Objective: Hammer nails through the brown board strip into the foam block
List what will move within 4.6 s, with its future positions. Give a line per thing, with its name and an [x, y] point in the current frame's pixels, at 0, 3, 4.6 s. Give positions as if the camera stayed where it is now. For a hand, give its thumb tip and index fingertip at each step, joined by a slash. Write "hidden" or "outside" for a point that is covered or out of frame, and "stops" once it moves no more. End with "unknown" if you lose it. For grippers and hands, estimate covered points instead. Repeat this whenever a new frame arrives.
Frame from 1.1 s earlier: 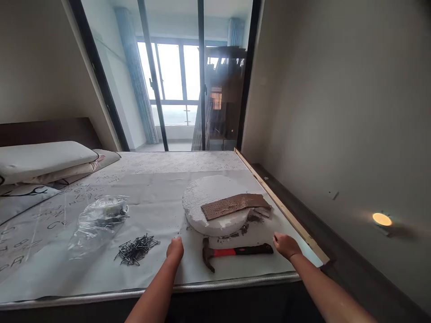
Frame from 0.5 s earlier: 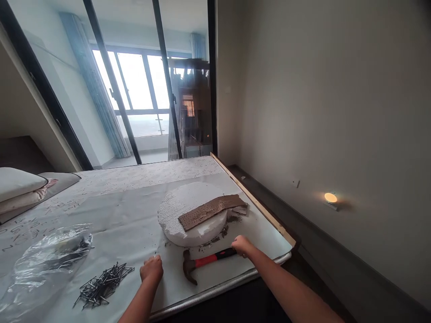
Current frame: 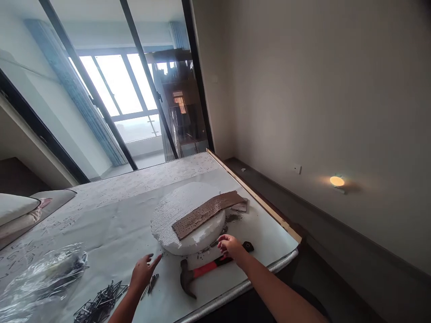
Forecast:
left hand: [159, 257]/[156, 258] [187, 245]/[184, 248] [175, 226]/[174, 222]
right hand: [218, 242]/[220, 242] [248, 195]/[249, 195] [246, 180]/[245, 181]

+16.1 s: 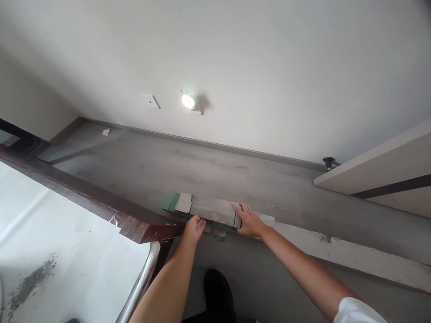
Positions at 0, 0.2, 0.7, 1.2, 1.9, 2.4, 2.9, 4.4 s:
smooth brown cardboard strip with pale back: [212, 210] [217, 205] [220, 191] [218, 181] hidden hidden hidden outside
left hand: [202, 217]/[200, 216] [195, 203]/[198, 206] [199, 185]/[199, 182] [202, 168]/[199, 172] unknown
right hand: [240, 229]/[232, 204] [240, 228]/[234, 202] [236, 223]/[238, 196] [229, 222]/[239, 191] outside/[94, 276] unknown

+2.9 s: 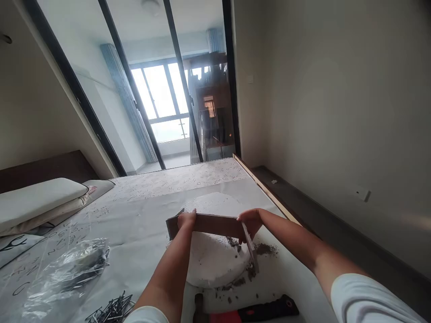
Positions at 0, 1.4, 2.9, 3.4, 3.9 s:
smooth brown cardboard strip with pale back: [215, 224] [217, 230] [222, 236] stops
left hand: [198, 209]/[191, 213] [170, 229]/[168, 231] [177, 246]/[179, 228] [180, 236]/[179, 234] [182, 238]/[180, 228]
right hand: [238, 221]/[239, 235] [257, 222]/[256, 220] [263, 243]/[263, 239] [263, 241]/[263, 240] [262, 239]/[260, 237]

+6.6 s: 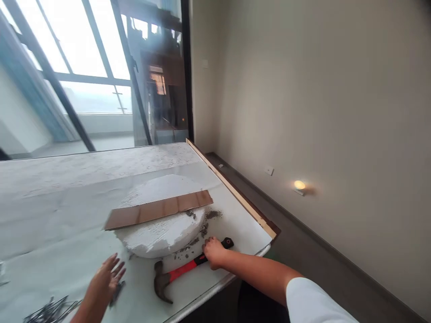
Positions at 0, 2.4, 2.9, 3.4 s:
smooth brown cardboard strip with pale back: [160, 209] [160, 209] [178, 243] [181, 249]
round white foam block: [160, 218] [169, 226] [184, 250] [182, 252]
left hand: [113, 262]/[112, 260] [130, 235]/[126, 231] [135, 274]/[127, 266] [113, 275]/[108, 271]
right hand: [211, 267]/[204, 254] [213, 213]/[210, 216] [229, 241]/[227, 239] unknown

